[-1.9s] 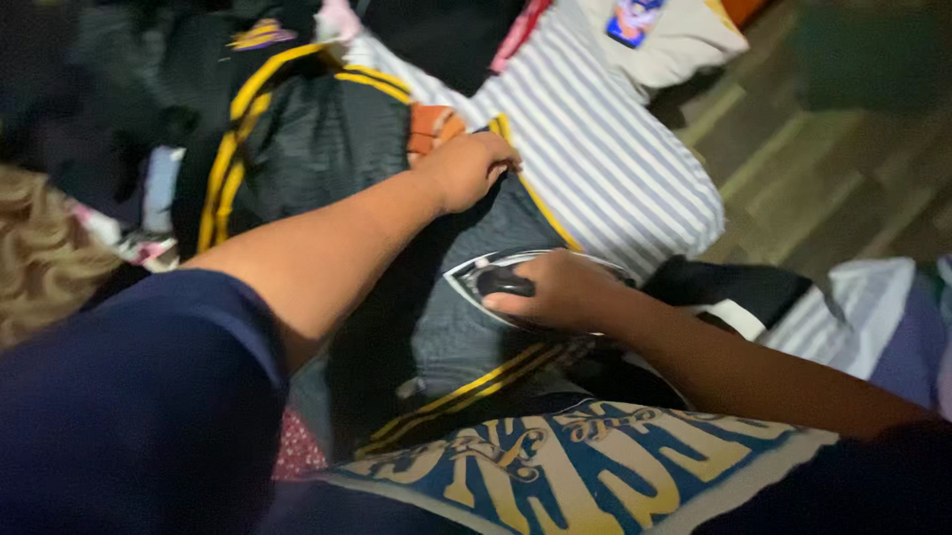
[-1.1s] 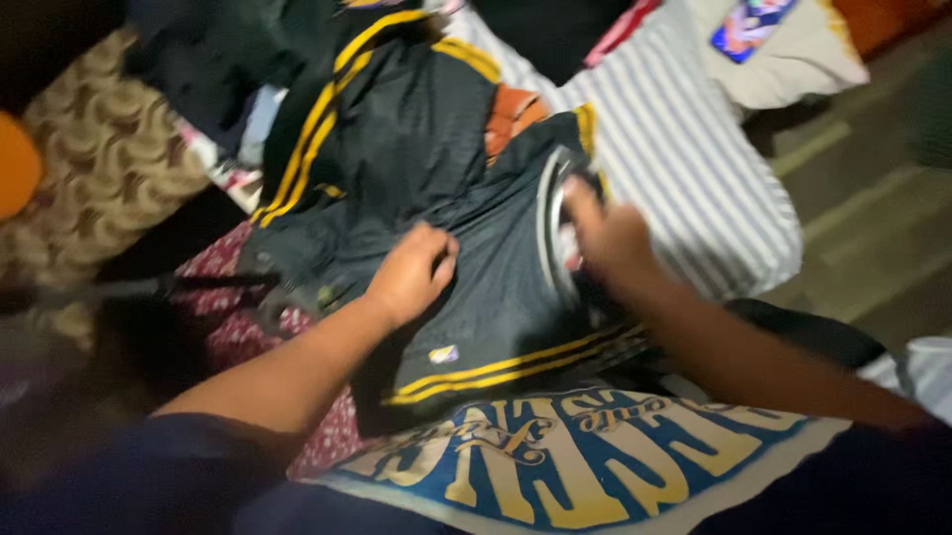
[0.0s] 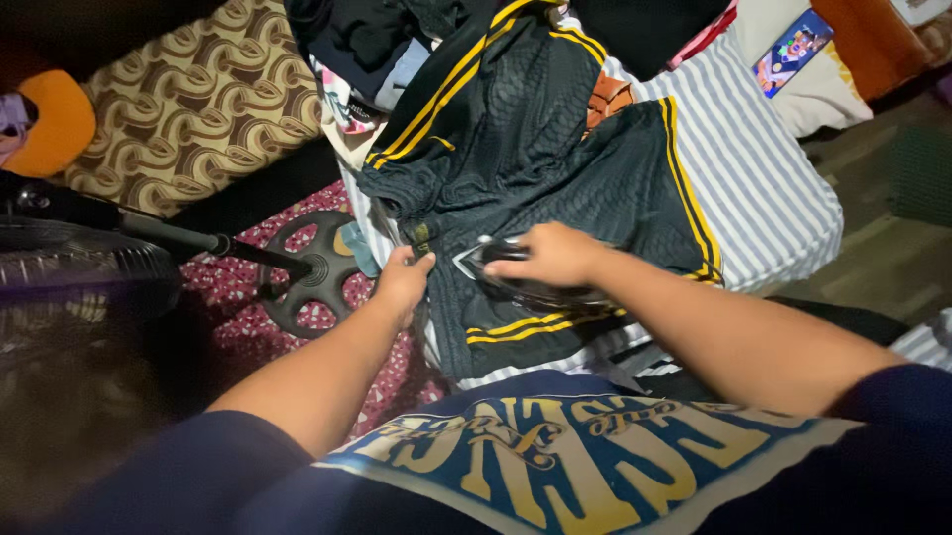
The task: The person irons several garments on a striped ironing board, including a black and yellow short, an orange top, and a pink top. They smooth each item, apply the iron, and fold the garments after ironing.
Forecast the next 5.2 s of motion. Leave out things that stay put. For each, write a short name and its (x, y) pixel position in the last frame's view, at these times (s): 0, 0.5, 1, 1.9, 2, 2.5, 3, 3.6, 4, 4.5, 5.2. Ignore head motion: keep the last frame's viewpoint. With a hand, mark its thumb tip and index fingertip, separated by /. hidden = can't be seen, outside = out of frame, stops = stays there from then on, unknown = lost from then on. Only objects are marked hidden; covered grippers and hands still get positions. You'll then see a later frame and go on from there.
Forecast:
black and chrome clothes iron: (538, 270) (700, 262) (524, 301) (529, 285) (515, 291) (503, 300) (682, 245) (546, 274) (705, 230) (556, 283) (627, 248)
right hand: (493, 271)/(520, 263) (703, 193)/(715, 232) (479, 272)/(505, 273) (499, 253)/(520, 271) (467, 265)/(488, 281) (462, 270)/(482, 285) (682, 174)/(683, 216) (513, 245)/(542, 258) (710, 157)/(715, 202) (524, 248)/(544, 261) (607, 208)/(615, 237)

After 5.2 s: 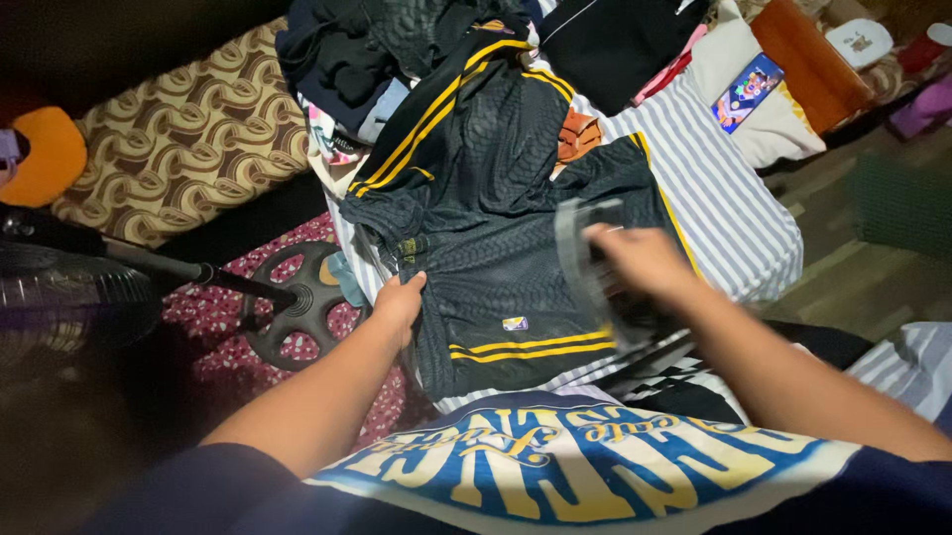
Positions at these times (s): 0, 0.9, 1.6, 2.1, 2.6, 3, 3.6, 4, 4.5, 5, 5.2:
black and chrome clothes iron: (613, 272) (697, 255) (572, 284) (573, 289) (570, 286) (574, 283) (578, 285) (581, 283) (580, 281) (525, 304) (511, 297)
left hand: (422, 273)/(426, 276) (419, 274)/(418, 277) (419, 270)/(427, 276) (419, 272)/(422, 282) (420, 272)/(420, 282) (423, 272)/(407, 281) (424, 274)/(423, 283) (424, 274)/(426, 284) (426, 275)/(424, 285) (405, 283)/(418, 293) (416, 288)/(426, 305)
right hand: (593, 235)/(602, 264) (697, 182)/(692, 213) (543, 247)/(564, 265) (543, 253)/(561, 274) (543, 249)/(561, 271) (550, 248)/(563, 271) (551, 246)/(561, 266) (552, 246)/(561, 264) (551, 251)/(561, 269) (482, 289)/(507, 295) (466, 281)/(493, 287)

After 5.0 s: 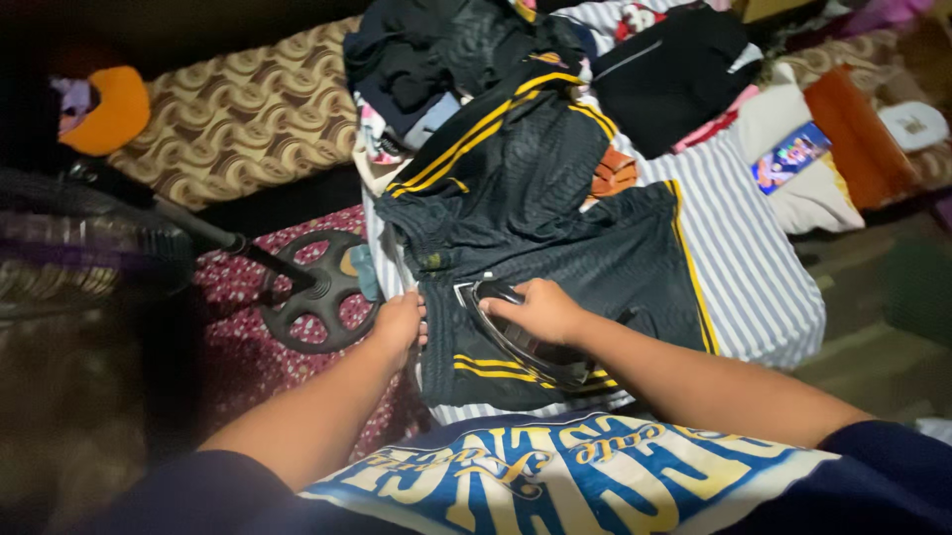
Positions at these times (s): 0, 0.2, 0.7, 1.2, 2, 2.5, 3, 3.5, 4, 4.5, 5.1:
black and chrome clothes iron: (524, 330) (508, 321) (707, 314) (721, 295) (801, 252) (678, 290) (830, 244) (801, 242) (775, 263) stops
black shorts with yellow stripes: (528, 245) (524, 242) (540, 242) (558, 241) (565, 240) (580, 236) (546, 237) (576, 223) (594, 204) (561, 237) (600, 198)
left hand: (413, 291)/(423, 303) (422, 298)/(428, 317) (432, 304)/(440, 314) (490, 327)/(470, 336) (485, 341)/(480, 352) (519, 321)/(516, 325) (464, 286)/(435, 292) (506, 227)/(499, 209) (576, 188)/(604, 165) (578, 205)/(612, 188) (586, 72)/(589, 40)
right hand: (486, 307)/(508, 319) (472, 297)/(497, 310) (675, 284)/(692, 310) (633, 292)/(639, 295) (703, 230)/(717, 245) (592, 278)/(605, 282) (750, 203)/(767, 236) (747, 200)/(755, 238) (733, 170)/(731, 159) (626, 206)/(605, 230) (728, 235)/(731, 225)

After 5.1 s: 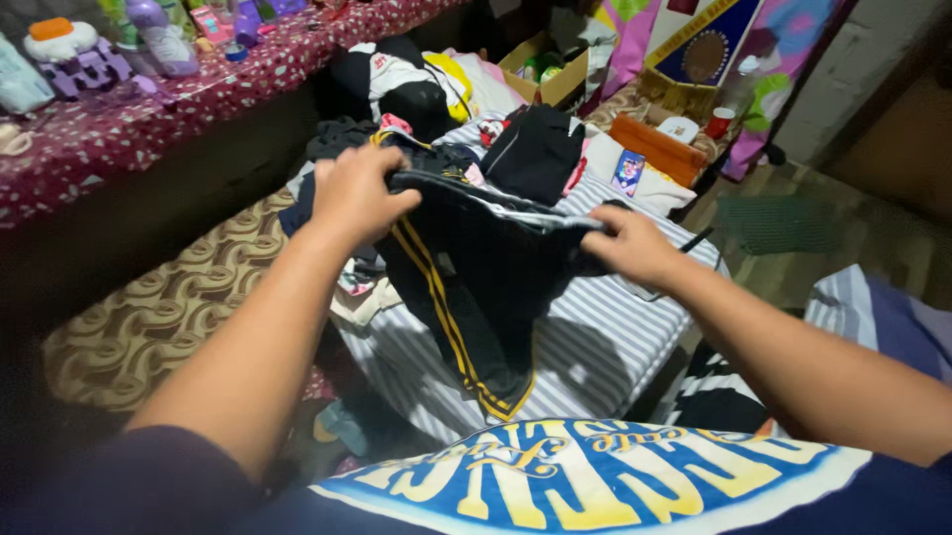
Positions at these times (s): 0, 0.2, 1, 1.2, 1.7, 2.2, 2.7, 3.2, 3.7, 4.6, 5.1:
black shorts with yellow stripes: (483, 275) (489, 277) (499, 340) (500, 341) (499, 323) (520, 316) (481, 305) (521, 296) (513, 377) (506, 381) (509, 351)
left hand: (416, 197)/(404, 176) (408, 200)/(397, 187) (425, 297)/(420, 271) (414, 297)/(409, 279) (428, 268)/(434, 253) (469, 283)/(492, 263) (464, 237)/(485, 240) (430, 209)/(455, 231) (464, 283)/(447, 269) (440, 320)/(431, 324) (475, 293)/(486, 303)
right hand: (585, 247)/(583, 239) (574, 233)/(577, 236) (599, 344)/(606, 325) (604, 343)/(612, 318) (644, 317)/(642, 293) (586, 271)/(556, 257) (523, 267)/(513, 250) (639, 307)/(617, 292) (587, 289)/(595, 290) (568, 391)/(581, 411) (563, 329)/(552, 332)

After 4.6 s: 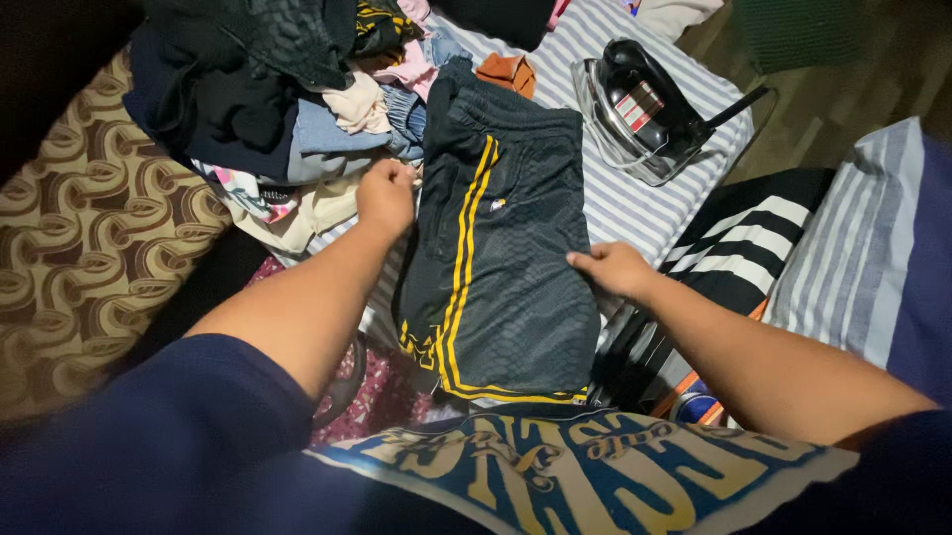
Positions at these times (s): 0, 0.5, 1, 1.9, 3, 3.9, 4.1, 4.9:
black shorts with yellow stripes: (500, 250) (510, 246) (526, 171) (520, 246) (519, 212) (515, 4) outside outside
orange underwear: (506, 76) (506, 76) (506, 76) (506, 76) (506, 76) (506, 76) (506, 76) (528, 132)
left hand: (413, 172)/(403, 175) (458, 158)/(474, 165) (451, 212)/(464, 214) (448, 277)/(416, 288) (452, 214)/(398, 199) outside outside (497, 174)/(504, 164)
right hand: (569, 253)/(581, 270) (576, 199)/(560, 200) (595, 199)/(580, 192) (572, 302)/(590, 313) (574, 210)/(609, 189) outside outside (542, 227)/(539, 231)

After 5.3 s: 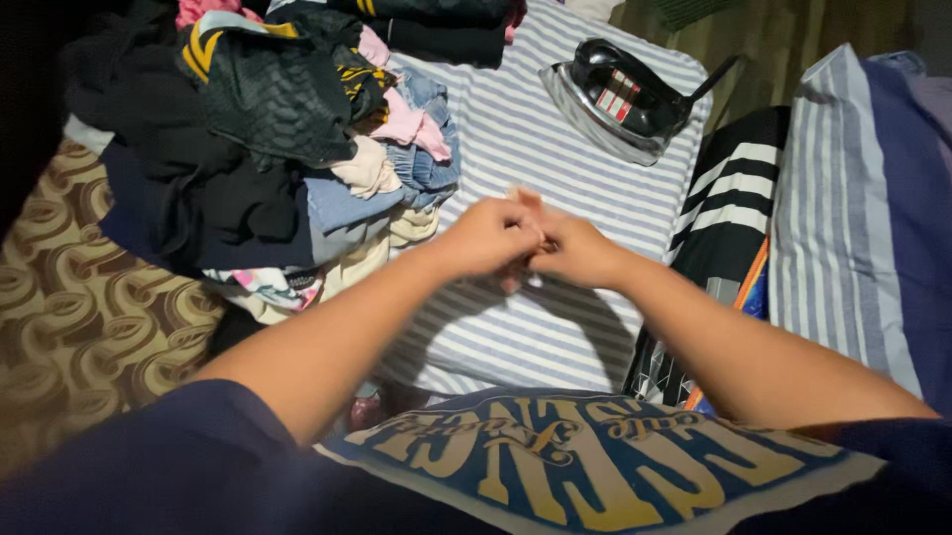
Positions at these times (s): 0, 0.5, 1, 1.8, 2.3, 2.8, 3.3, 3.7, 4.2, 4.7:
orange underwear: (524, 238) (510, 238) (502, 244) (517, 233) (515, 228) (575, 125) (515, 261) (511, 266) stops
left hand: (539, 239)/(533, 249) (463, 229)/(444, 195) (467, 224)/(476, 233) (511, 202)/(519, 222) (515, 171)/(539, 201) (504, 96)/(497, 117) (481, 273)/(475, 267) (481, 230)/(472, 210) (458, 215)/(446, 200) (459, 241)/(455, 221)
right hand: (526, 265)/(507, 234) (570, 225)/(579, 205) (571, 258)/(563, 251) (548, 231)/(538, 221) (597, 198)/(594, 210) (668, 113)/(639, 125) (557, 305)/(557, 313) (555, 235)/(552, 239) (541, 248)/(539, 247) (535, 254)/(537, 258)

